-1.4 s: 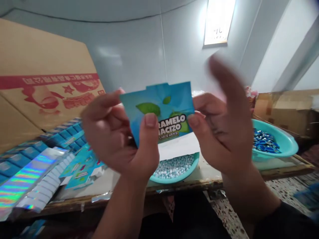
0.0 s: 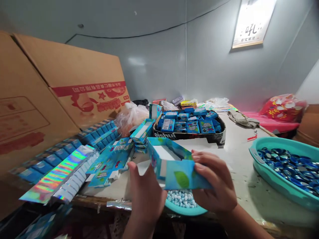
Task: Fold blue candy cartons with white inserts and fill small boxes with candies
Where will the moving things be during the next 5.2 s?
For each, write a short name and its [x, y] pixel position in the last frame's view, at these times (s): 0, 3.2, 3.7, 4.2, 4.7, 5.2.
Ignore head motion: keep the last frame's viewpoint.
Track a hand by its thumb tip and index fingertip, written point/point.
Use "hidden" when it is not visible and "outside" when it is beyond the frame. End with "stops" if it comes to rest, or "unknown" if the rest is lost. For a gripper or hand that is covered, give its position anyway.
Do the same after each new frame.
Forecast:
blue candy carton with white inside: [174, 163] [149, 161] [144, 166] [144, 163] [150, 160] [146, 135]
right hand: [197, 176]/[194, 166] [158, 209]/[166, 216] [160, 204]/[169, 208] [163, 190]/[157, 191] [157, 197]/[149, 191] [193, 172]/[188, 168]

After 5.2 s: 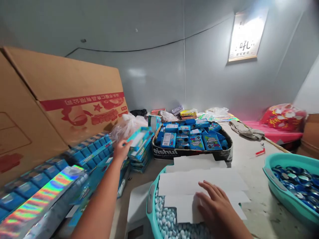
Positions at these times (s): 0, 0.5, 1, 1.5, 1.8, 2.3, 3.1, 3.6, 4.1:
blue candy carton with white inside: [146, 159] [142, 141] stops
blue candy carton with white inside: [202, 188] [200, 186] [202, 183] [201, 182] [208, 169] [217, 189] [194, 200] hidden [175, 187]
right hand: [203, 203]/[196, 197] [197, 221]/[189, 197] [196, 202]/[192, 204] [260, 177]/[249, 178] [253, 178]/[247, 146] [245, 192]/[210, 162] [197, 198]/[192, 171] [237, 226]/[239, 192] [185, 225]/[183, 229]

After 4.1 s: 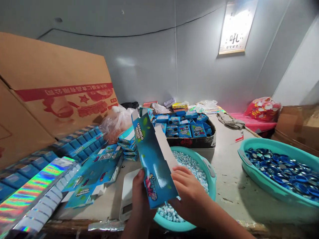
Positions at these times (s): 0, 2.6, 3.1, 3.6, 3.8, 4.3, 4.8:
blue candy carton with white inside: [156, 159] [238, 143] [237, 143] [236, 145] [235, 145] [244, 144] [238, 145]
left hand: [143, 166]/[158, 170] [170, 154]/[167, 154] unknown
right hand: [167, 190]/[164, 193] [229, 166]/[233, 173] [228, 167]/[233, 171] [228, 166]/[234, 169] [227, 166]/[234, 169] [229, 167]/[236, 175] [228, 166]/[235, 173]

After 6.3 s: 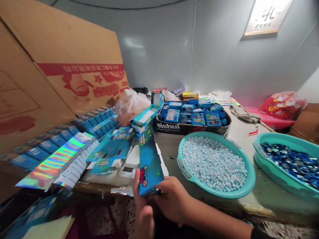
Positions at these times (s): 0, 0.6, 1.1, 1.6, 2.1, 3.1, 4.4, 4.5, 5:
blue candy carton with white inside: [151, 159] [145, 173] [147, 183] [150, 177] [151, 177] [155, 180] [150, 181] [151, 179] [150, 175]
left hand: [141, 208]/[136, 172] [123, 200]/[132, 181] [119, 194]/[121, 194] [144, 196]/[148, 206] [142, 191]/[146, 186] [156, 209]/[154, 202] [150, 204]/[147, 205] [149, 202]/[145, 201] unknown
right hand: [155, 197]/[148, 202] [136, 222]/[126, 222] [149, 203]/[153, 203] [148, 195]/[151, 194] [147, 194]/[148, 185] [159, 202]/[164, 194] [158, 200]/[156, 194] [162, 197]/[161, 186] [169, 192]/[171, 170]

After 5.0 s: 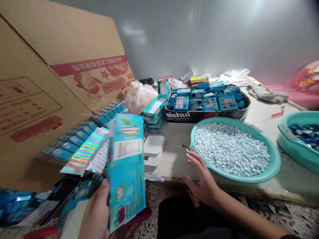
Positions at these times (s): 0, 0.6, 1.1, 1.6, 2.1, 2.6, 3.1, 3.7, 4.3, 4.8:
blue candy carton with white inside: [164, 161] [163, 155] [165, 168] [165, 171] [164, 176] [162, 174] [162, 178] [163, 177] [161, 178] [143, 184]
right hand: [184, 175]/[185, 155] [179, 168]/[171, 159] [186, 185]/[175, 163] [183, 182]/[178, 179] [183, 183]/[180, 183] [180, 183]/[181, 181] [178, 185]/[182, 181] [179, 185]/[182, 183] [178, 184]/[180, 182] [173, 198]/[171, 171]

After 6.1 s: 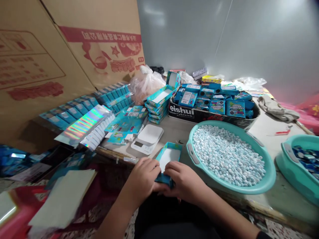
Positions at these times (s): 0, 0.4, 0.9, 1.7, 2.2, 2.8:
blue candy carton with white inside: [167, 163] [170, 157] [166, 155] [173, 156] [172, 153] [175, 156]
left hand: [168, 181]/[159, 175] [172, 184]/[168, 177] [150, 165]/[154, 155] [171, 181]/[165, 159] [168, 178]/[162, 157] [172, 185]/[169, 160]
right hand: [160, 192]/[164, 179] [169, 185]/[171, 189] [164, 179]/[162, 179] [170, 183]/[169, 190] [171, 180]/[169, 188] [174, 189]/[167, 192]

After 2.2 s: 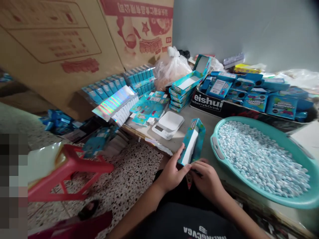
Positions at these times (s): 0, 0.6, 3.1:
blue candy carton with white inside: [191, 143] [194, 147] [185, 78]
left hand: [189, 164]/[183, 144] [192, 172]/[190, 148] [160, 115]/[152, 107]
right hand: [190, 167]/[188, 174] [191, 176]/[185, 177] [249, 151]/[244, 151]

